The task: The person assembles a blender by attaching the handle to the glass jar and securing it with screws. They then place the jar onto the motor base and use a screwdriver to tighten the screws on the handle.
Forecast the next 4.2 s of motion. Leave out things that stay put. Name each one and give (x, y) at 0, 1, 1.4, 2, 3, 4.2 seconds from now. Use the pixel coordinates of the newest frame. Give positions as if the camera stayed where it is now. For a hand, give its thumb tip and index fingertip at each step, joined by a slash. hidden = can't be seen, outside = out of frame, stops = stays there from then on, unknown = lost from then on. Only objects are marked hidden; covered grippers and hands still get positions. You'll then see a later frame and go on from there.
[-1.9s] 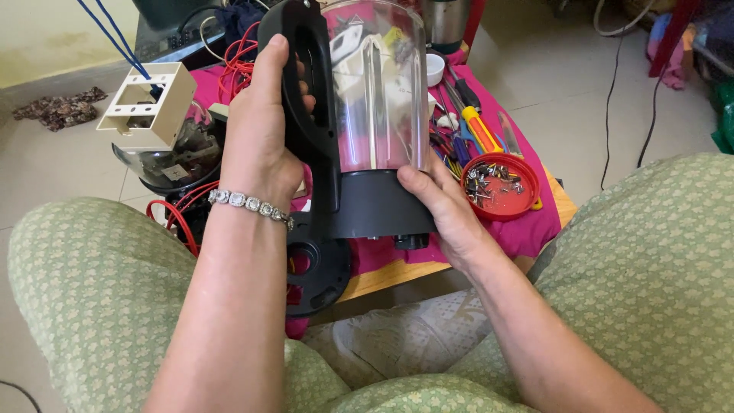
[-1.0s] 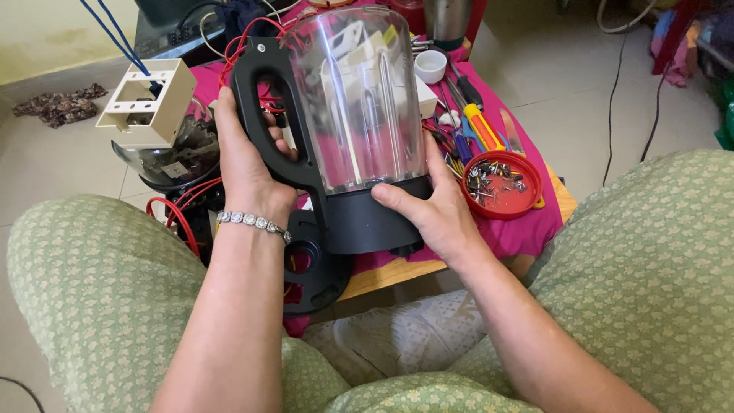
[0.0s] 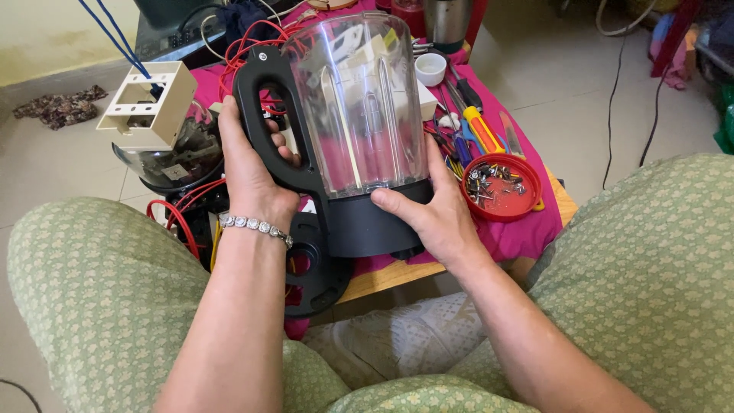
clear blender jar with black handle and base: (358, 140) (365, 139) (370, 144) (373, 158) (365, 166) (354, 167)
left hand: (222, 96)/(265, 126) (243, 86)/(279, 101) (301, 75)/(320, 77) (342, 104)/(346, 79) (346, 169)/(323, 140) (274, 166)/(298, 145)
right hand: (379, 198)/(411, 128) (397, 186)/(413, 138) (423, 169)/(396, 182) (428, 171)/(392, 189) (425, 169)/(395, 193) (445, 132)/(387, 148)

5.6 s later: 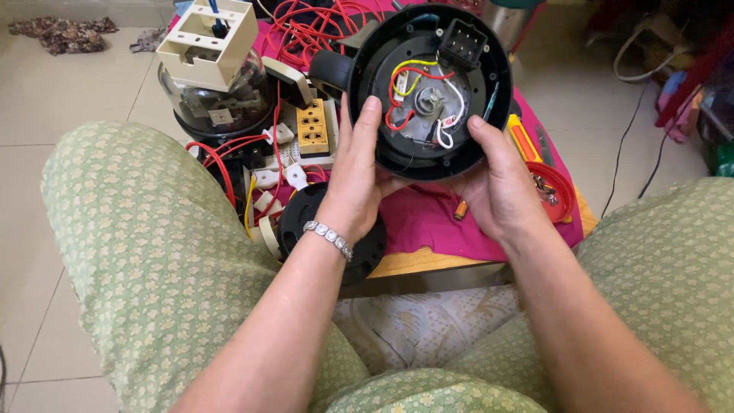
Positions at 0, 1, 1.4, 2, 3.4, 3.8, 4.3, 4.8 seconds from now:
left hand: (376, 88)/(343, 81) (372, 114)/(360, 93) (370, 113)/(357, 97) (364, 110)/(357, 92) (373, 108)/(362, 91) (382, 110)/(367, 93) (376, 108)/(361, 93) (374, 110)/(362, 93)
right hand: (470, 114)/(457, 101) (390, 86)/(394, 60) (393, 81)/(399, 78) (399, 76)/(387, 70) (402, 80)/(400, 53) (400, 74)/(418, 60) (410, 67)/(419, 69) (392, 91)/(391, 76)

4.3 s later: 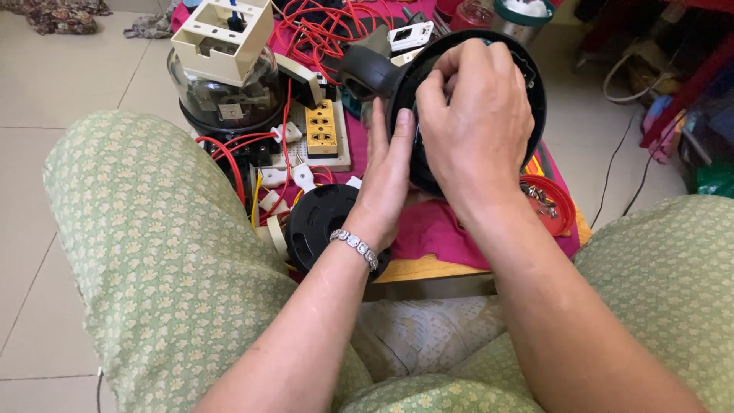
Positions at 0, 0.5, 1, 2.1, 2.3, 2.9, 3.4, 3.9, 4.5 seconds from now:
clear blender jar with black handle and base: (453, 106) (452, 109) (450, 106) (440, 98) (450, 102) (449, 98) stops
left hand: (402, 115)/(380, 98) (400, 116)/(382, 98) (397, 113)/(380, 96) (367, 101)/(389, 94) (379, 104)/(399, 96) (380, 104)/(402, 102) (381, 101)/(394, 90) (396, 100)/(400, 86) (388, 102)/(384, 88)
right hand: (440, 77)/(449, 79) (420, 99)/(420, 84) (432, 85)/(443, 84) (456, 178)/(452, 162) (432, 190)/(428, 168) (413, 196)/(416, 164) (448, 175)/(447, 166) (440, 183)/(423, 170) (448, 172)/(444, 163)

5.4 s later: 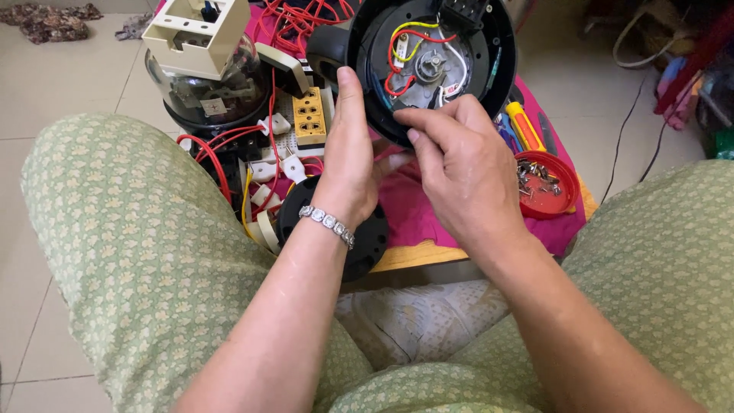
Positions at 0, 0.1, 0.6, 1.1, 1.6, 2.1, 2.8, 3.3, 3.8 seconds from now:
left hand: (340, 78)/(386, 76) (337, 77)/(388, 79) (341, 78)/(387, 79) (343, 81)/(380, 77) (352, 88)/(365, 73) (350, 77)/(363, 64) (348, 76)/(369, 65) (349, 79)/(365, 70) (351, 81)/(363, 72)
right hand: (418, 136)/(401, 119) (417, 137)/(398, 123) (404, 142)/(393, 121) (399, 140)/(381, 115) (413, 152)/(396, 140) (420, 162)/(420, 143) (418, 159)/(420, 135) (500, 127)/(517, 101) (494, 100)/(502, 76)

